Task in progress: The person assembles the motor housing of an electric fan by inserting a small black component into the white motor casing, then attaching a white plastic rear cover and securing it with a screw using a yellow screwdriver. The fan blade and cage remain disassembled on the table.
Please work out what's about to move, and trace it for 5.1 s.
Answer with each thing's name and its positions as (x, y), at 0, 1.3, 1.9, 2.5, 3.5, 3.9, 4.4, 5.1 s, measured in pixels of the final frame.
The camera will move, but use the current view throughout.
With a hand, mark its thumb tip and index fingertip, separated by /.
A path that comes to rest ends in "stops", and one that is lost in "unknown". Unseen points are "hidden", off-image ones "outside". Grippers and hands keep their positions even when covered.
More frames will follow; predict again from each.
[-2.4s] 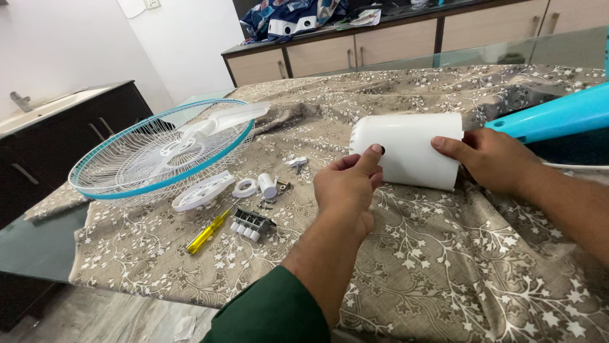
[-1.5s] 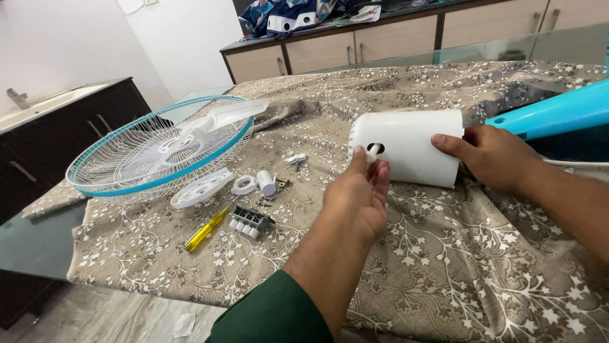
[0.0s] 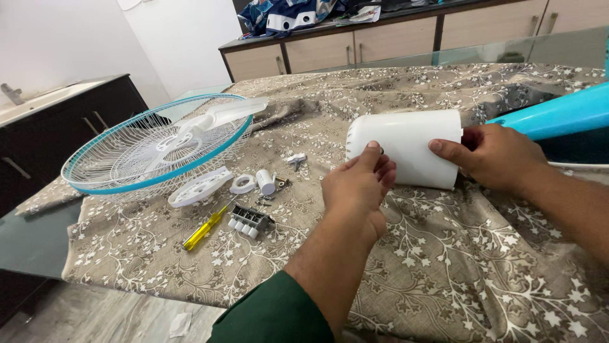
fan motor in white casing: (404, 148) (411, 142) (426, 104) (436, 95) (424, 97) (413, 94) (434, 102) (436, 98)
small white oscillation knob pin: hidden (379, 142) (411, 67) (445, 39) (423, 52) (424, 52) (477, 68) (492, 72)
left hand: (374, 146)/(377, 157) (408, 157)/(353, 104) (440, 106)/(410, 110) (460, 136)/(472, 157) (447, 118)/(450, 138) (432, 125)/(425, 133) (437, 147)/(430, 146) (463, 138)/(439, 115)
right hand: (432, 149)/(454, 160) (446, 130)/(441, 150) (498, 76)/(459, 131) (516, 70)/(445, 122) (486, 102)/(426, 122) (451, 111)/(414, 132) (486, 92)/(520, 46) (468, 98)/(487, 60)

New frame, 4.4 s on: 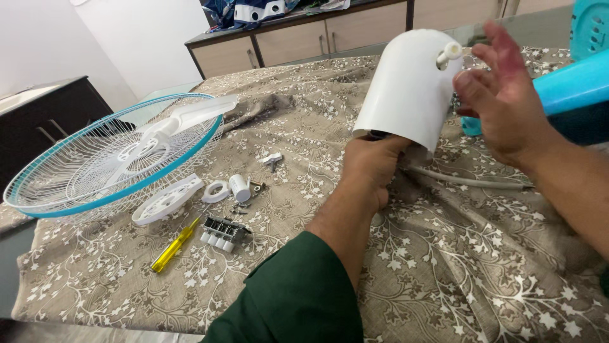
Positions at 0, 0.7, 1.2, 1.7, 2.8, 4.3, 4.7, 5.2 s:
fan motor in white casing: (407, 92) (410, 88) (389, 92) (383, 99) (393, 105) (393, 107) (376, 90) (394, 94)
small white oscillation knob pin: (449, 53) (465, 57) (435, 62) (433, 81) (437, 94) (441, 165) (462, 171) hidden
left hand: (413, 139)/(407, 138) (440, 130)/(413, 106) (409, 116)/(368, 121) (401, 123)/(362, 121) (412, 131)/(372, 129) (405, 125)/(362, 124) (376, 104)/(367, 118) (383, 103)/(376, 124)
right hand: (460, 79)/(491, 28) (442, 87)/(458, 45) (438, 91)/(462, 38) (436, 92)/(446, 77) (438, 90)/(454, 100) (440, 106)/(444, 116) (436, 169)/(445, 155) (430, 89)/(450, 54)

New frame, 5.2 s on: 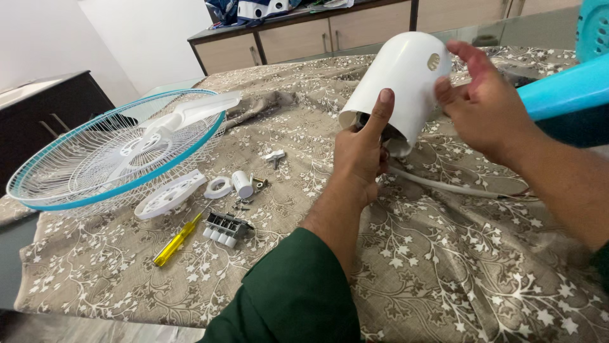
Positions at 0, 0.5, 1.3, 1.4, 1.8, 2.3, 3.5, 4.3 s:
small white oscillation knob pin: hidden hidden (480, 102) (468, 112) (461, 58) (449, 69) (444, 74) (438, 78)
left hand: (387, 98)/(379, 120) (412, 110)/(394, 116) (400, 104)/(388, 122) (399, 104)/(388, 120) (396, 103)/(382, 118) (401, 107)/(382, 119) (400, 108)/(370, 121) (396, 109)/(361, 123)
right hand: (435, 85)/(455, 50) (411, 129)/(462, 41) (484, 76)/(470, 81) (474, 87)/(467, 92) (490, 46)/(487, 39) (461, 66)/(463, 59) (452, 79)/(447, 64) (447, 83)/(448, 73)

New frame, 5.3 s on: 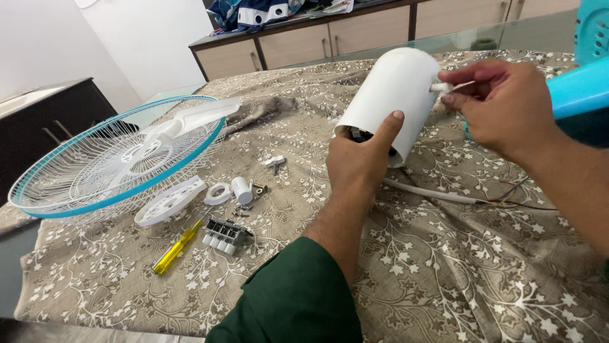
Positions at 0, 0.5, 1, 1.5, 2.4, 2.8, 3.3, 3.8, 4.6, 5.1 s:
small white oscillation knob pin: (442, 88) (444, 89) (444, 95) (439, 97) (442, 96) (443, 95) (441, 100) (441, 98) (443, 111) (443, 108)
right hand: (443, 97)/(443, 80) (441, 92)/(446, 84) (440, 101)/(443, 97) (442, 93)/(448, 96) (441, 94)/(456, 79) (435, 115)/(447, 73) (442, 110)/(453, 86) (450, 83)/(450, 94) (441, 119)/(445, 108) (445, 114)/(447, 103)

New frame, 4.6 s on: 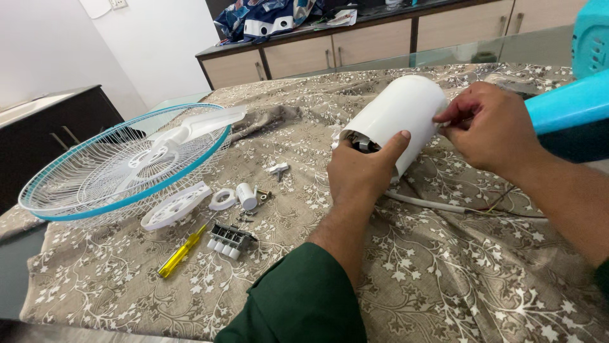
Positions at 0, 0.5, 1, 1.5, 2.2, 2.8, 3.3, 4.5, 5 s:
small white oscillation knob pin: (443, 123) (443, 120) (440, 107) (443, 103) (443, 106) (452, 111) stops
left hand: (406, 138)/(365, 142) (406, 136)/(364, 142) (399, 130)/(371, 139) (403, 129)/(371, 139) (404, 133)/(368, 146) (414, 138)/(370, 144) (413, 139)/(365, 140) (411, 139)/(348, 146) (412, 139)/(349, 148)
right hand: (441, 131)/(445, 120) (445, 126)/(447, 115) (437, 119)/(442, 107) (445, 112)/(448, 98) (440, 118)/(448, 106) (438, 114)/(453, 112) (453, 103)/(455, 126) (439, 119)/(449, 111) (451, 106)/(447, 131)

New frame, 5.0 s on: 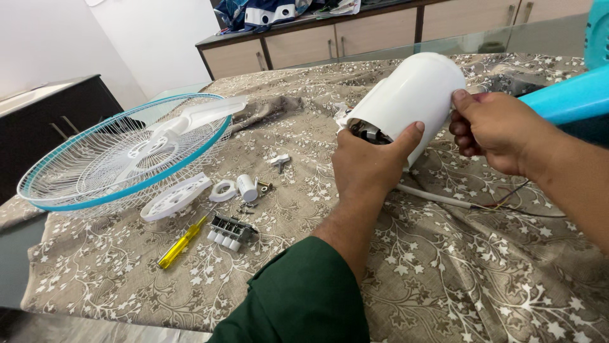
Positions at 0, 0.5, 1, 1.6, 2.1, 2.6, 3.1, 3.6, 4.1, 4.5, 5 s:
fan motor in white casing: (405, 107) (404, 104) (371, 75) (383, 120) (376, 123) (371, 128) (375, 127) (382, 132) stops
small white oscillation knob pin: (458, 102) (458, 100) (331, 50) (342, 112) (339, 117) stops
left hand: (420, 128)/(354, 137) (415, 126)/(351, 139) (330, 98)/(396, 105) (342, 135)/(413, 146) (344, 121)/(400, 167) (352, 126)/(335, 146) (356, 109)/(357, 128) (373, 116)/(361, 127) (350, 112)/(340, 132) (340, 120)/(339, 123) (340, 121)/(339, 125)
right hand: (460, 95)/(455, 121) (447, 109)/(471, 105) (478, 77)/(468, 103) (447, 124)/(446, 124) (447, 123)/(446, 122) (444, 118)/(432, 132) (445, 114)/(439, 115) (448, 110)/(441, 113) (447, 118)/(437, 136) (445, 115)/(438, 133) (443, 113)/(438, 134)

